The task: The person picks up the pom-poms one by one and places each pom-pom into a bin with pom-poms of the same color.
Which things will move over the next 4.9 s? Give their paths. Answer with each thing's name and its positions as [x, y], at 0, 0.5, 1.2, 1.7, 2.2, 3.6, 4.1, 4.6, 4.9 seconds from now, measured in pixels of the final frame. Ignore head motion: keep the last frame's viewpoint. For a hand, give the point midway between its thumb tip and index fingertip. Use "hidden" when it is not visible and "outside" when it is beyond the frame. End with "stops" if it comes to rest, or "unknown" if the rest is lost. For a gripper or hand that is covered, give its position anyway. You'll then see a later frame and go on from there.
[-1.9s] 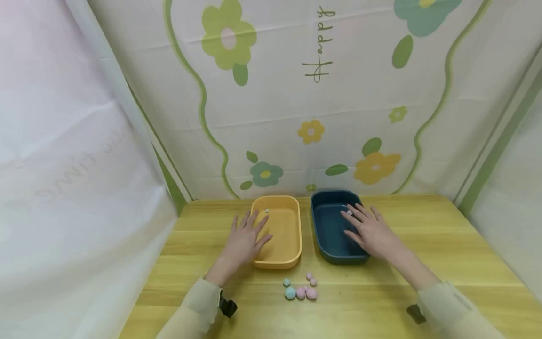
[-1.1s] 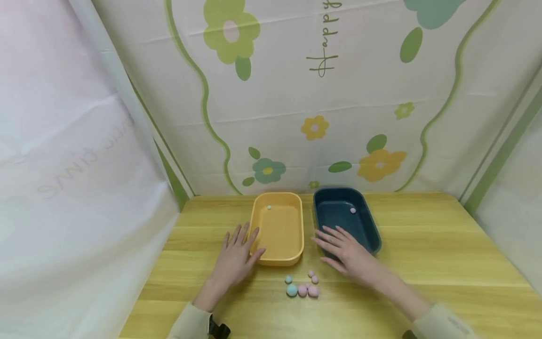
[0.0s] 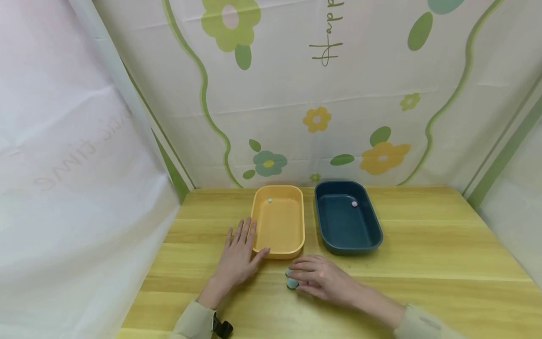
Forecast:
large light blue pom-pom: [292, 283] [291, 284] [291, 283] [291, 283] [295, 275] [295, 252] [291, 234] [290, 218] [288, 214]
right hand: [292, 285] [290, 290] [289, 289] [290, 288] [294, 280] [296, 258] [290, 239] [289, 222] [287, 217]

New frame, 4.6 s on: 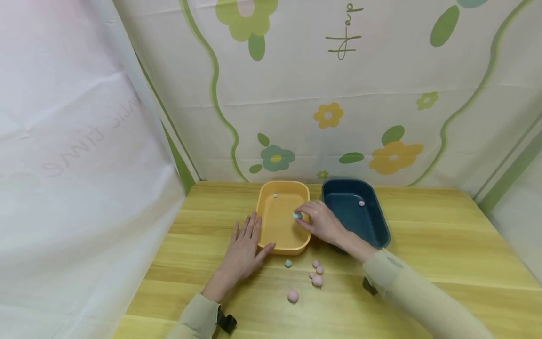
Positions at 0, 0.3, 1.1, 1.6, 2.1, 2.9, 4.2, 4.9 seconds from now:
small light blue pom-pom: [288, 263] [288, 263] [288, 263] [288, 263] [288, 263] [287, 265] [294, 270] [297, 270]
right hand: [296, 219] [294, 215] [293, 215] [293, 238] [290, 266] [289, 277] [291, 277] [295, 276]

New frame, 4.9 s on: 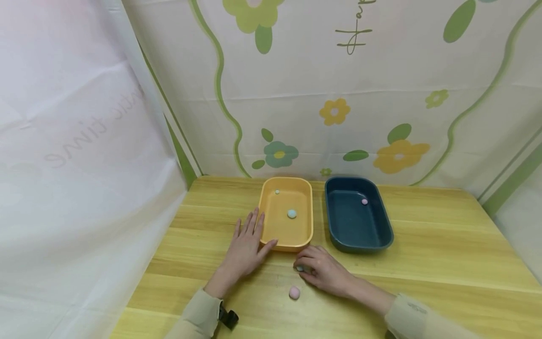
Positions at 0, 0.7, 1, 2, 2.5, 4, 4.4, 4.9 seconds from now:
small light blue pom-pom: [300, 268] [307, 259] [311, 257] [314, 230] [309, 219] hidden [295, 195] [295, 195]
right hand: [297, 274] [306, 264] [310, 261] [313, 235] [307, 222] [296, 204] [307, 211] [334, 218]

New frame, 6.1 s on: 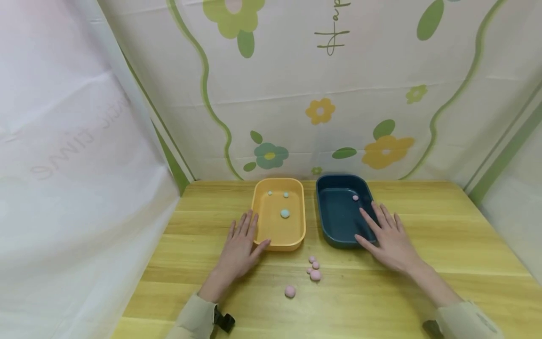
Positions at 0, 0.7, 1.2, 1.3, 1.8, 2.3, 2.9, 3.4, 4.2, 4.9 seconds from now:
large pink pom-pom: [290, 292] [290, 292] [290, 292] [290, 292] [290, 291] [291, 291] [289, 286] [293, 277] [299, 260] [301, 241]
left hand: [262, 230] [279, 257] [290, 282] [291, 286] [294, 291] [297, 295] [296, 291] [298, 281] [305, 263] [307, 244]

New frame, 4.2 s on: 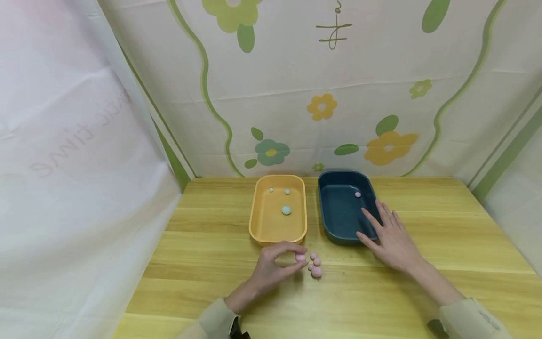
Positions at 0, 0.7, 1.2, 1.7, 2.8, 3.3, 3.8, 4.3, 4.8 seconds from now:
large pink pom-pom: [301, 258] [302, 239] [310, 228] [320, 217] [340, 198] [338, 212] [336, 227] stops
left hand: [306, 261] [308, 242] [315, 232] [325, 219] [347, 199] [349, 198] [337, 216] [327, 245] [319, 273]

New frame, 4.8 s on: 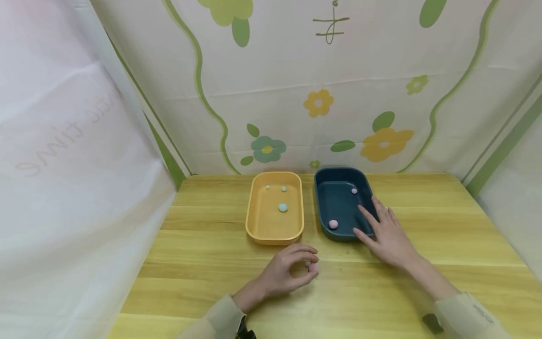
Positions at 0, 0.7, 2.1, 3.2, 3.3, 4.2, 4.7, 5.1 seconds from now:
large pink pom-pom: [313, 268] [313, 270] [315, 264] [326, 242] [327, 238] [335, 213] [339, 207] [339, 204]
left hand: [316, 270] [317, 276] [319, 269] [330, 245] [331, 242] [339, 216] [342, 210] [344, 205]

